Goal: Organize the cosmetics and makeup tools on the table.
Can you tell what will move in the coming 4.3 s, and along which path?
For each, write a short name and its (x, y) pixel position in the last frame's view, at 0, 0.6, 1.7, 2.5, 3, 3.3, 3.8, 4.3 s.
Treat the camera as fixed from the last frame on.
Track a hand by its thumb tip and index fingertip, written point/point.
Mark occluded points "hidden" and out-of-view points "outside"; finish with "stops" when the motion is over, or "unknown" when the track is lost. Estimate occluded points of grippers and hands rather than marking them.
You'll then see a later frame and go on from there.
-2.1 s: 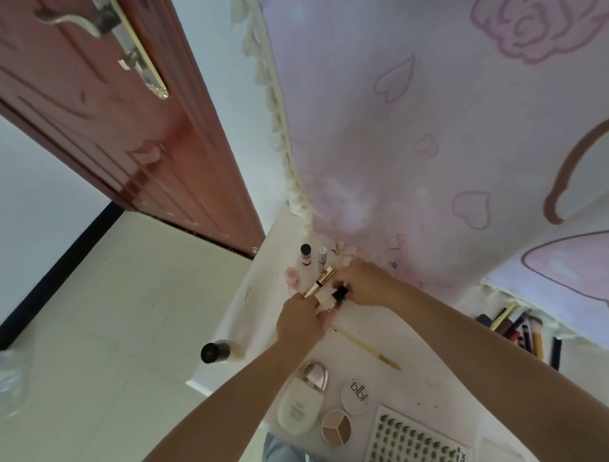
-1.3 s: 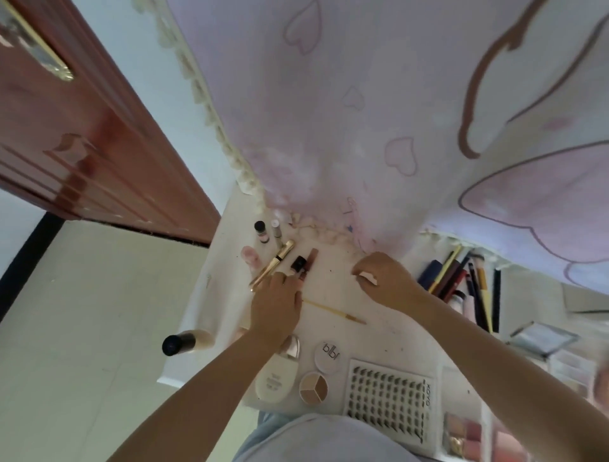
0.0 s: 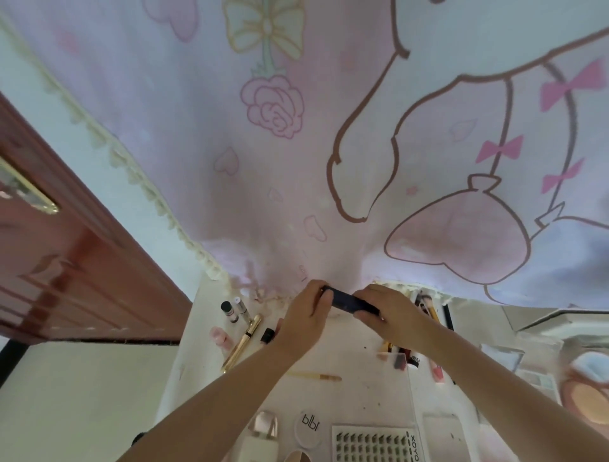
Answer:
navy blue cosmetic stick: (348, 302) (329, 314) (278, 324) (268, 304) stops
small pale bottle with black cap: (413, 360) (413, 360) (413, 360) (413, 360) (413, 360) (413, 360) (413, 360) (422, 334)
left hand: (328, 290)/(337, 295) (237, 283)/(243, 303) (258, 312)/(261, 312) (233, 360)/(238, 362) (242, 358)/(244, 349) (301, 344)/(300, 328) (329, 351)/(324, 324) (338, 353)/(328, 324)
right hand: (350, 307)/(345, 303) (326, 309)/(318, 302) (291, 330)/(281, 326) (276, 315)/(267, 307) (278, 320)/(275, 296) (345, 326)/(337, 317) (420, 333)/(422, 338) (424, 332)/(426, 336)

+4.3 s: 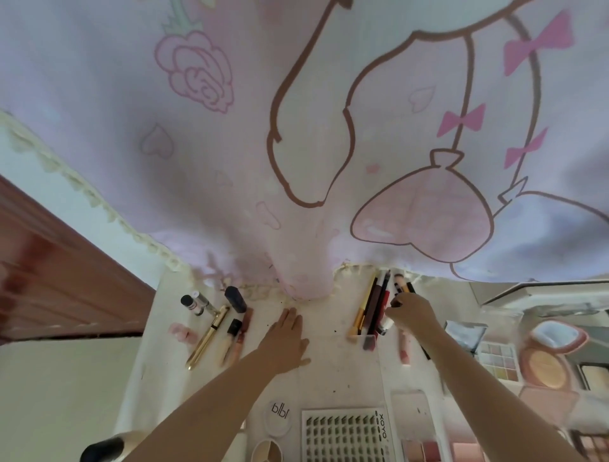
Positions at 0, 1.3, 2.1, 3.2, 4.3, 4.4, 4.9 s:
small pale bottle with black cap: (389, 315) (187, 175) (127, 72) (145, 192) (253, 311) stops
left hand: (308, 339)/(298, 310) (142, 141)/(153, 177) (72, 37)/(80, 80) (102, 156)/(104, 196) (218, 383)/(216, 363) (219, 387)/(215, 362) (221, 376)/(225, 348)
right hand: (392, 313)/(394, 317) (211, 150)/(207, 185) (168, 109)/(113, 24) (175, 184)/(159, 190) (245, 307)/(251, 300) (244, 308)/(251, 299) (282, 309)/(284, 294)

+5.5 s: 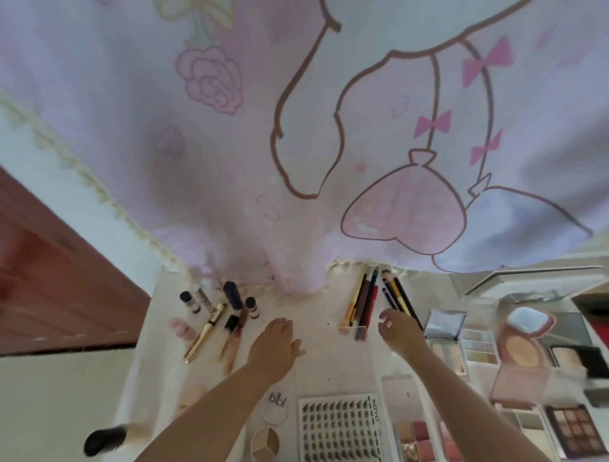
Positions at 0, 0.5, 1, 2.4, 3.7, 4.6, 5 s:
red eyeliner pen: (371, 307) (374, 308) (384, 286) (235, 325) (189, 354) (230, 359) (244, 339)
left hand: (298, 333)/(291, 313) (300, 332)/(297, 309) (316, 319)/(313, 297) (238, 277)/(217, 312) (209, 330)/(207, 360) (239, 342)/(240, 365) (246, 345)/(253, 342)
right hand: (382, 322)/(379, 317) (373, 310)/(373, 310) (376, 292)/(381, 288) (258, 314)/(278, 330) (289, 297)/(290, 285) (274, 318)/(273, 310) (270, 317)/(265, 316)

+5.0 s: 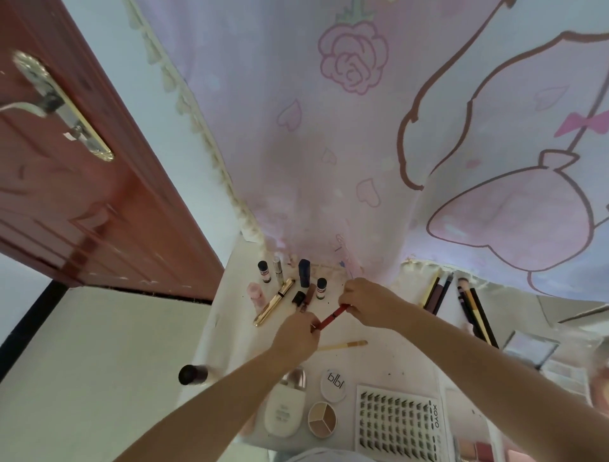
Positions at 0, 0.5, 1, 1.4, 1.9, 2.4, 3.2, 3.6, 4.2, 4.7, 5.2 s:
thin pale yellow makeup brush: (342, 346) (342, 346) (342, 346) (341, 338) (332, 313) stops
yellow makeup brush with fluffy tan bristles: (429, 291) (429, 291) (429, 291) (429, 291) (423, 301) (406, 283) (346, 312) stops
thin black makeup brush with gold ferrule: (437, 288) (437, 288) (437, 288) (437, 288) (437, 288) (437, 288) (437, 288) (424, 299) (373, 307) (354, 323) (354, 323)
left hand: (316, 324)/(320, 322) (318, 321)/(315, 323) (320, 321)/(316, 317) (326, 340)/(329, 335) (339, 318)/(335, 313) (337, 317)/(335, 313) (330, 338)/(336, 318) (330, 341)/(345, 312) (334, 340)/(342, 311) (346, 343)/(342, 313) (348, 344)/(343, 313)
right hand: (341, 302)/(335, 300) (336, 297)/(332, 300) (347, 295)/(339, 288) (414, 315)/(406, 313) (430, 307)/(420, 297) (405, 284)/(402, 278) (401, 296)/(395, 293) (420, 310)/(410, 307) (383, 295)/(382, 298) (393, 304)/(391, 310) (427, 303)/(431, 295)

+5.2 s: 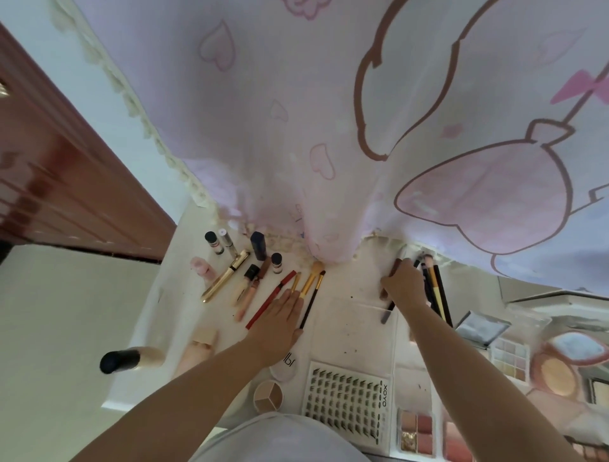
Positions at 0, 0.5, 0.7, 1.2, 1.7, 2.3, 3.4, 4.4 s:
brown makeup pen with silver cap: (393, 274) (369, 304) (358, 306) (321, 275) (365, 179) (361, 144) (340, 106) outside
left hand: (302, 322)/(300, 290) (317, 322)/(318, 288) (320, 322)/(320, 282) (298, 256)/(309, 248) (323, 172)/(298, 167) (336, 133)/(323, 142) (307, 95)/(299, 107) outside
right hand: (388, 281)/(393, 273) (364, 287)/(359, 296) (365, 281)/(369, 301) (340, 269)/(339, 282) (361, 194)/(401, 218) (392, 107)/(402, 155) (403, 75)/(385, 118) outside

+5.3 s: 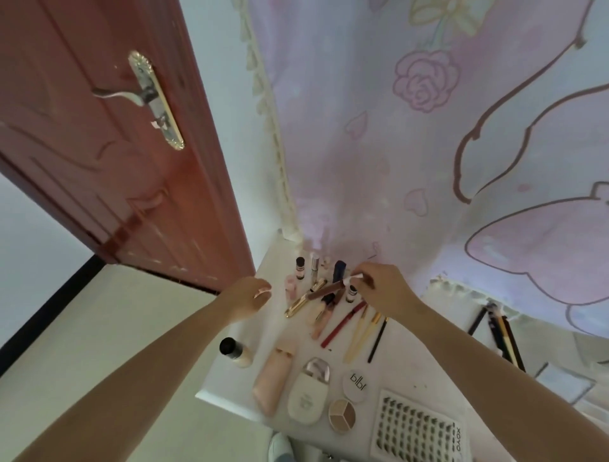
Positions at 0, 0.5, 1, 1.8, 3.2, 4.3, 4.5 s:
brown makeup pen with silver cap: (332, 287) (306, 297) (305, 299) (318, 298) (318, 298) hidden hidden
pale pink lip balm tube: (508, 371) (508, 371) (508, 371) (508, 371) (447, 320) (404, 296) (395, 300)
left hand: (268, 290)/(269, 283) (242, 320)/(249, 311) (242, 314)/(250, 309) (430, 318)/(433, 303) (435, 294)/(431, 320) (368, 274)/(372, 300) (365, 274)/(367, 307)
right hand: (349, 276)/(347, 280) (310, 285)/(309, 282) (300, 286)/(306, 279) (499, 346)/(496, 348) (448, 314)/(448, 328) (420, 292)/(418, 300) (406, 296)/(404, 304)

